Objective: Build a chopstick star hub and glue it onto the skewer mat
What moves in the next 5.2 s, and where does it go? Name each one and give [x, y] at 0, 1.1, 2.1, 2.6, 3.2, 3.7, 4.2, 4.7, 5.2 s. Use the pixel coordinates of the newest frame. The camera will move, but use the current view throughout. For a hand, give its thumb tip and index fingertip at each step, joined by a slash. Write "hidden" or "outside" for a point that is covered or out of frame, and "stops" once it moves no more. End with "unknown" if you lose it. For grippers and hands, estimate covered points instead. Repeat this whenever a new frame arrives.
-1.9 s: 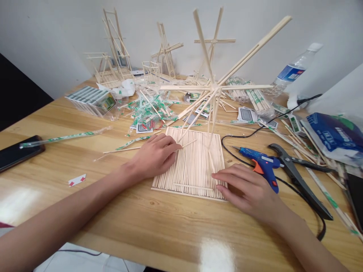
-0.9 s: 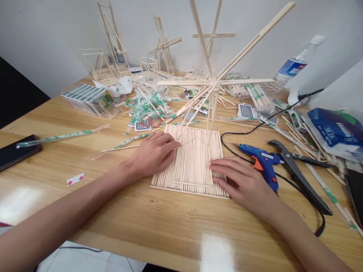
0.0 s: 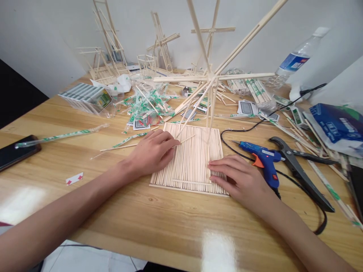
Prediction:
short thin wooden skewer piece: [185, 141] [185, 141] [186, 142] [190, 147] [192, 147] [193, 148] stops
left hand: [173, 148]/[179, 145] [173, 149]/[179, 145] [172, 145]/[176, 145] [173, 143]/[179, 143] [171, 146]/[182, 145] [168, 147]/[184, 146] [169, 147]/[184, 146] [174, 154]/[189, 150] [187, 173]/[202, 173]
right hand: [213, 176]/[206, 170] [209, 184]/[209, 152] [220, 169]/[219, 152] [223, 163]/[220, 157] [223, 163]/[219, 157] [222, 164]/[218, 158] [253, 154]/[250, 146] [317, 159]/[254, 139] [320, 157]/[247, 139]

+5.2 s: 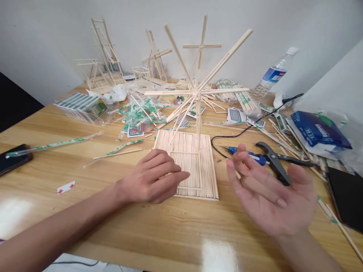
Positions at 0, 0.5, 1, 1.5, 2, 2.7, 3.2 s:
left hand: [177, 179]/[190, 178] [257, 213]/[267, 194] [254, 176]/[250, 197] [240, 185]/[249, 158] [235, 183]/[257, 184] [263, 191]/[275, 174] [267, 190]/[280, 172]
right hand: [290, 161]/[229, 146] [306, 180]/[238, 145] [273, 157]/[233, 151] [332, 155]/[261, 141] outside/[266, 128] [330, 162]/[247, 137] [320, 158]/[258, 140]

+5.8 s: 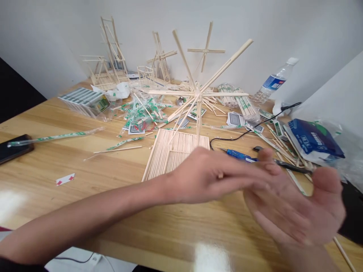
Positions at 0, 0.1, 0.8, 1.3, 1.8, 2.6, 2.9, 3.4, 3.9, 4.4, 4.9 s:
blue hot glue gun: [244, 158] [244, 158] [248, 167] [263, 140] [236, 150] [192, 151] [192, 149] [190, 151] [193, 152] [197, 152] [199, 153]
short thin wooden skewer piece: [180, 152] [181, 152] [184, 152] [186, 152] [167, 139] [162, 139] [162, 139] [162, 139] [163, 142] stops
left hand: [261, 185]/[274, 190] [247, 135]/[256, 147] [191, 151]/[181, 159] [180, 149]/[180, 154] [162, 140]/[165, 143] [155, 141]/[158, 142] [156, 141]/[159, 143] [157, 141]/[159, 143] [156, 144]/[158, 145] stops

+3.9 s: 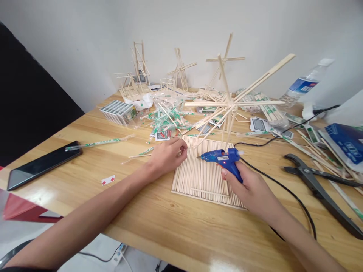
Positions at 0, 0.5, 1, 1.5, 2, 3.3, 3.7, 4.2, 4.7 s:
blue hot glue gun: [225, 159] [229, 159] [232, 160] [236, 160] [241, 161] [259, 161] [287, 152] [277, 153] [274, 153]
short thin wooden skewer piece: [189, 148] [190, 148] [190, 149] [191, 149] [191, 149] [192, 150] [194, 152] [209, 155] [214, 158]
left hand: [183, 149]/[185, 150] [184, 150]/[186, 152] [184, 151]/[186, 152] [184, 151]/[187, 152] [184, 151]/[186, 152] [185, 152]/[187, 152] [188, 153]/[188, 154] [201, 154]/[202, 156] [208, 155]/[207, 159]
right hand: [223, 170]/[224, 175] [225, 170]/[226, 174] [227, 170]/[230, 175] [230, 171]/[235, 178] [236, 170]/[238, 174] [253, 173]/[262, 183] [274, 161]/[277, 170] [265, 160]/[265, 164] [263, 160]/[263, 163]

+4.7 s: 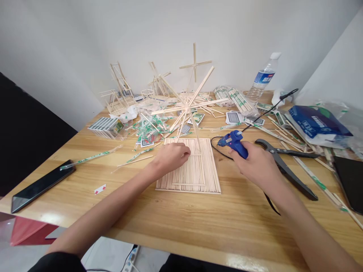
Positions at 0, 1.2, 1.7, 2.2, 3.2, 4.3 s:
blue hot glue gun: [234, 141] [232, 143] [232, 143] [230, 145] stops
left hand: [186, 153]/[188, 157] [186, 153]/[186, 158] [174, 146]/[177, 149] [185, 164]/[183, 155] [183, 163]/[182, 152] [187, 166]/[185, 157]
right hand: [230, 149]/[233, 152] [228, 150]/[233, 153] [229, 150]/[233, 152] [226, 153]/[232, 155] stops

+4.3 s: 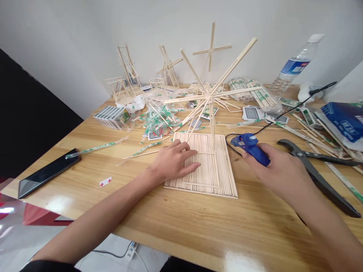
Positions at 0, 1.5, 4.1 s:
blue hot glue gun: [249, 145] [239, 148] [237, 154]
left hand: [200, 164]/[197, 153] [214, 174]/[210, 154] unknown
right hand: [244, 154]/[249, 155] [240, 155]/[243, 148] unknown

